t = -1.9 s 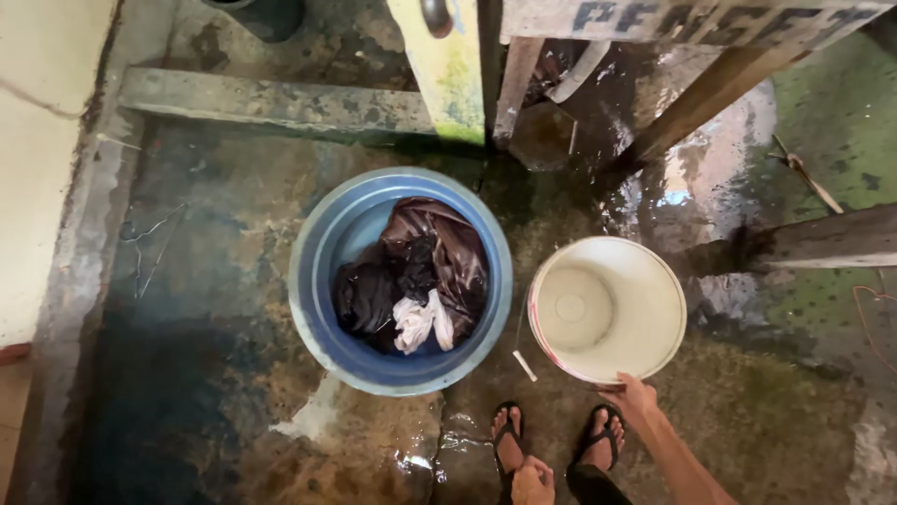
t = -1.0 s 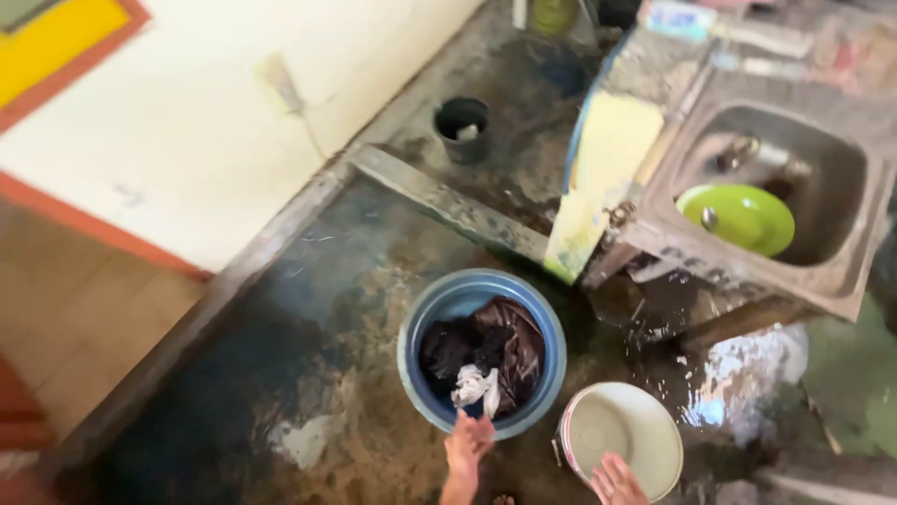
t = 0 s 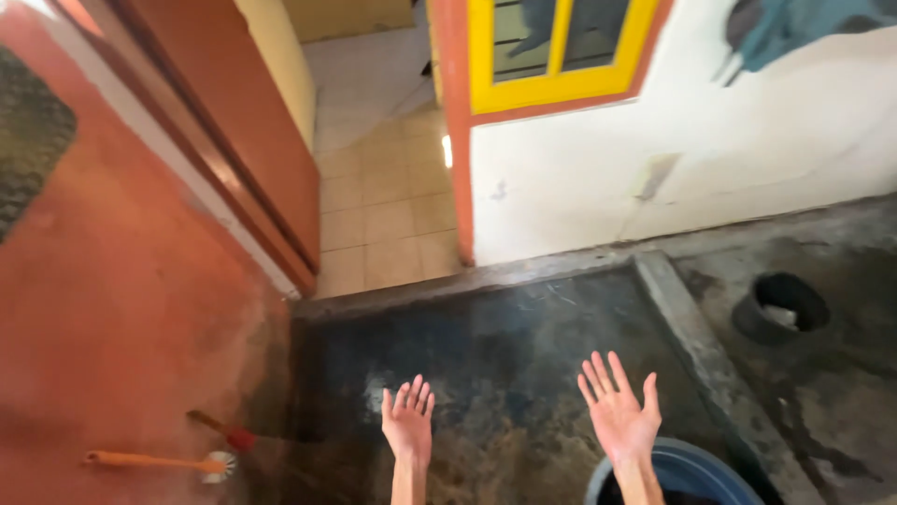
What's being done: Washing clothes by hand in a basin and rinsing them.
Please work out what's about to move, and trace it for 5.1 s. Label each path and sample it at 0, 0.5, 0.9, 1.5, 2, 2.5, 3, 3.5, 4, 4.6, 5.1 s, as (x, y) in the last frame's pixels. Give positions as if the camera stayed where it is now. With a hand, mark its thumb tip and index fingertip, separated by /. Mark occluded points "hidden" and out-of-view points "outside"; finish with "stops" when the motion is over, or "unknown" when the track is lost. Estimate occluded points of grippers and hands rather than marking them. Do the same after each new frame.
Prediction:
white garment: (518, 377) (518, 377) (518, 377) (518, 377) (518, 377) (518, 377) (518, 377) (518, 377) (518, 377) (468, 355) (493, 381)
white paint bucket with red markings: (552, 354) (552, 354) (552, 354) (552, 354) (552, 354) (552, 354) (552, 354) (552, 354) (552, 354) (644, 318) (562, 437)
left hand: (384, 393)/(408, 387) (379, 374)/(400, 370) (381, 355)/(401, 351) (398, 334)/(417, 333) (424, 312)/(439, 315) (413, 317)/(430, 318) (399, 302)/(414, 301) (435, 327)/(445, 327) (489, 344)/(493, 347) (500, 357)/(476, 331) (476, 346)/(481, 314)
right hand: (656, 374)/(607, 353) (621, 325)/(578, 312) (561, 315)/(522, 304) (612, 317)/(575, 297) (638, 350)/(606, 325) (616, 324)/(583, 301) (622, 317)/(593, 295) (631, 367)/(619, 359) (649, 365)/(640, 375) (638, 364)/(655, 370) (657, 386)/(662, 382)

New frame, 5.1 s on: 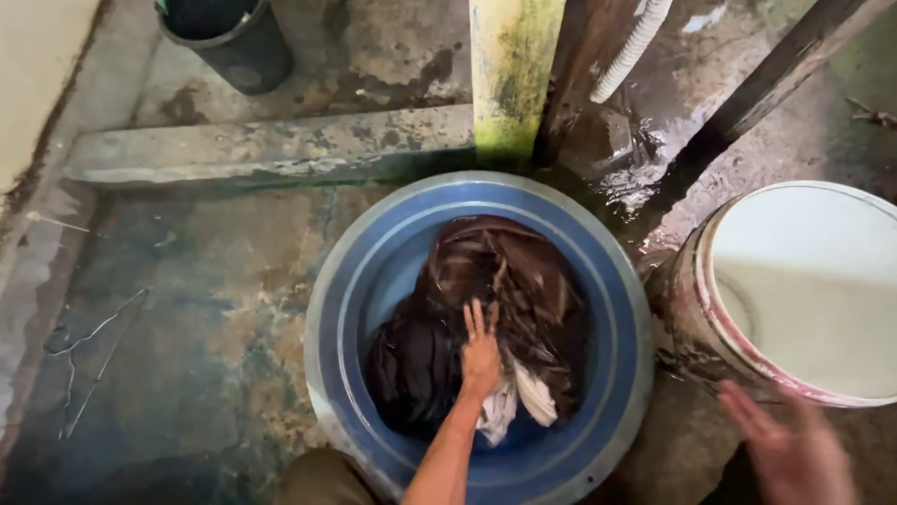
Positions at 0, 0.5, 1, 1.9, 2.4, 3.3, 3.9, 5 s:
white garment: (510, 400) (500, 416) (548, 401) (497, 375) (515, 383) (545, 396) (488, 435) (541, 417)
left hand: (484, 349)/(492, 304) (486, 416)/(487, 390) (457, 375)/(462, 365) (463, 362)/(457, 351) (465, 374)/(463, 364) (506, 439)/(496, 405) (500, 429)/(489, 408) (493, 375)/(488, 372)
right hand: (784, 392)/(781, 389) (529, 409)/(532, 406) (583, 370)/(575, 362) (521, 413)/(530, 374) (542, 353)/(542, 358) (566, 371)/(555, 361) (528, 383)/(549, 347) (608, 347)/(616, 349)

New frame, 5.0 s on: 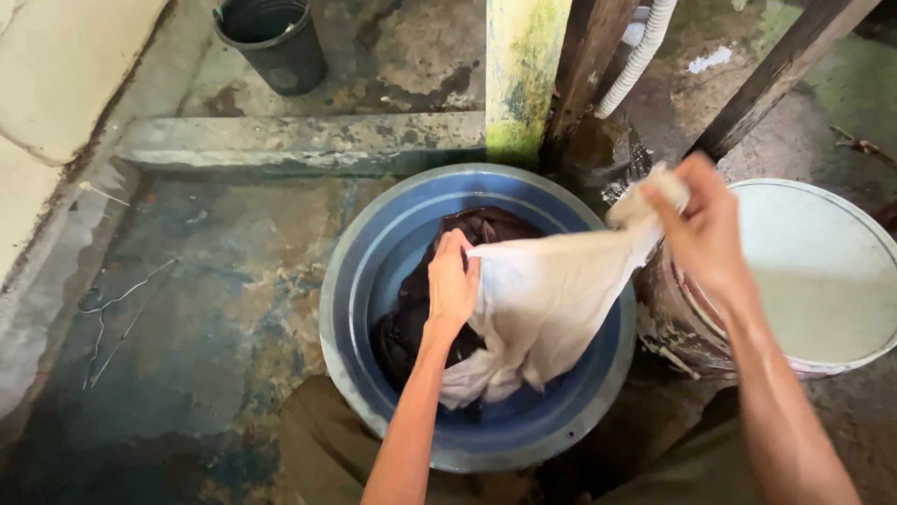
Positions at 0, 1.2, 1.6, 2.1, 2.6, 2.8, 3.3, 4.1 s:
white garment: (540, 302) (517, 343) (523, 322) (527, 338) (517, 344) (510, 343) (509, 333) (524, 255)
left hand: (477, 257)/(469, 252) (523, 311)/(526, 282) (512, 309)/(496, 295) (489, 350)/(485, 346) (456, 300)/(457, 288) (455, 272)/(457, 268) (463, 266)/(459, 265) (431, 169)/(431, 167)
right hand: (645, 191)/(656, 193) (534, 298)/(524, 275) (570, 256)/(560, 252) (593, 280)/(582, 279) (558, 350)/(570, 351) (554, 350)/(552, 333) (552, 321)/(549, 320) (621, 172)/(618, 174)

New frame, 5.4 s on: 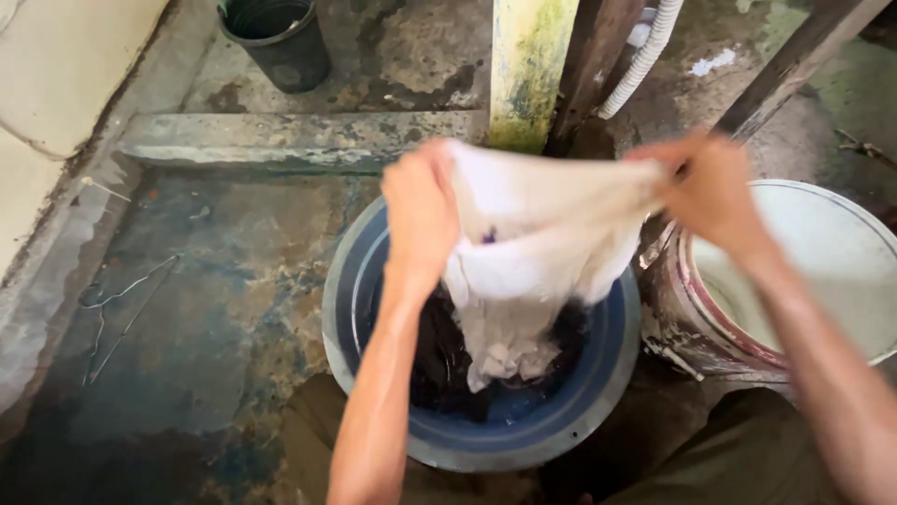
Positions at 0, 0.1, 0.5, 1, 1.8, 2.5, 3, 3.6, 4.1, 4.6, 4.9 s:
white garment: (533, 250) (541, 201) (530, 289) (502, 311) (497, 295) (477, 299) (479, 303) (477, 309) (496, 322) (490, 347) (470, 326)
left hand: (442, 153)/(453, 163) (421, 93)/(440, 88) (476, 259)/(476, 241) (479, 371)/(498, 386) (487, 295)/(515, 291) (493, 298)/(519, 303) (482, 301)/(516, 297) (481, 305)/(500, 311) (489, 292)/(502, 301) (501, 367)/(511, 377) (481, 317)/(490, 319)
right hand: (654, 186)/(634, 162) (695, 129)/(672, 84) (552, 287)/(532, 268) (490, 367)/(497, 353) (547, 247)/(541, 277) (496, 317)/(503, 331) (498, 313)/(523, 288) (493, 320)/(501, 329) (516, 312)/(520, 319) (485, 355)/(493, 353) (479, 334)/(484, 338)

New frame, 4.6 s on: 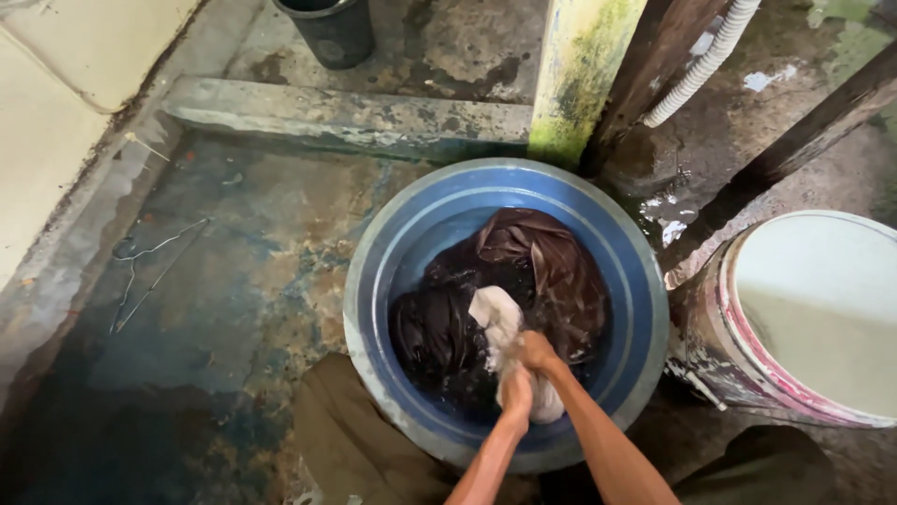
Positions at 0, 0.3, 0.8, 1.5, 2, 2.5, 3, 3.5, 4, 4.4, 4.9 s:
white garment: (510, 344) (495, 323) (547, 303) (554, 302) (542, 316) (536, 307) (541, 329) (542, 316) (531, 344) (527, 334) (523, 325)
left hand: (519, 365)/(528, 376) (507, 315)/(515, 317) (542, 273)/(548, 266) (569, 281)/(539, 266) (522, 331)/(542, 349) (528, 298)/(544, 296) (563, 348)/(572, 353) (550, 348)/(546, 344) (505, 357)/(521, 364) (541, 314)/(546, 326) (564, 364)/(558, 352)
right hand: (505, 352)/(513, 350) (504, 332)/(508, 336) (576, 284)/(574, 280) (569, 279)/(588, 254) (533, 327)/(542, 336) (564, 290)/(555, 297) (563, 333)/(576, 321) (558, 310)/(547, 292) (511, 371)/(508, 362) (567, 300)/(565, 325) (521, 330)/(544, 319)

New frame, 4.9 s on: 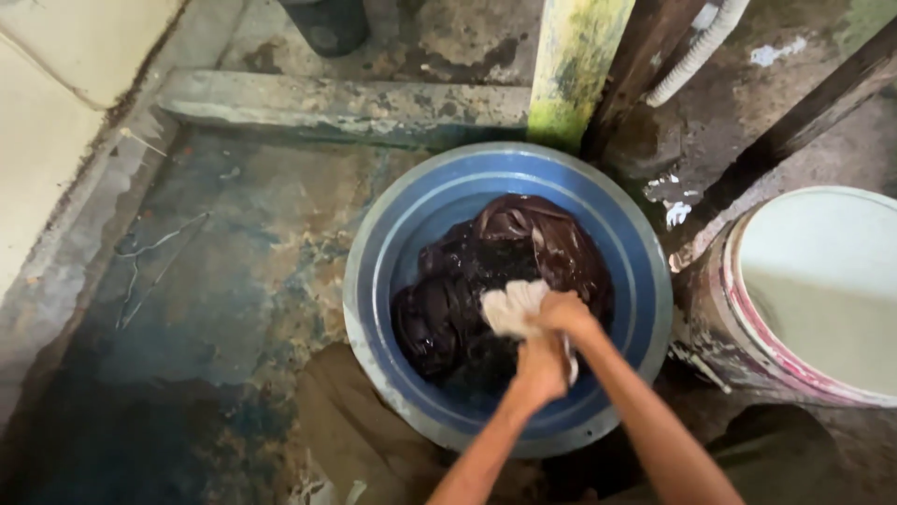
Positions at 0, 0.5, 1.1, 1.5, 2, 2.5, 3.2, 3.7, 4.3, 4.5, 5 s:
white garment: (524, 314) (525, 328) (543, 290) (520, 313) (516, 322) (555, 273) (552, 297) (553, 290) (549, 297) (555, 325) (557, 324)
left hand: (565, 352)/(560, 340) (498, 314)/(500, 333) (533, 218)/(549, 235) (503, 325)/(497, 336) (520, 294)/(525, 312) (585, 262)/(570, 248) (502, 260)/(527, 255) (547, 234)/(544, 257) (570, 255)/(555, 268) (561, 280)/(554, 296) (539, 268)/(590, 274)
right hand: (523, 319)/(546, 308) (527, 317)/(527, 330) (579, 245)/(560, 262) (512, 331)/(534, 323) (529, 292)/(534, 302) (577, 272)/(544, 274) (595, 265)/(567, 258) (538, 328)/(539, 285) (541, 332)/(603, 248) (545, 361)/(562, 285) (565, 338)/(546, 323)

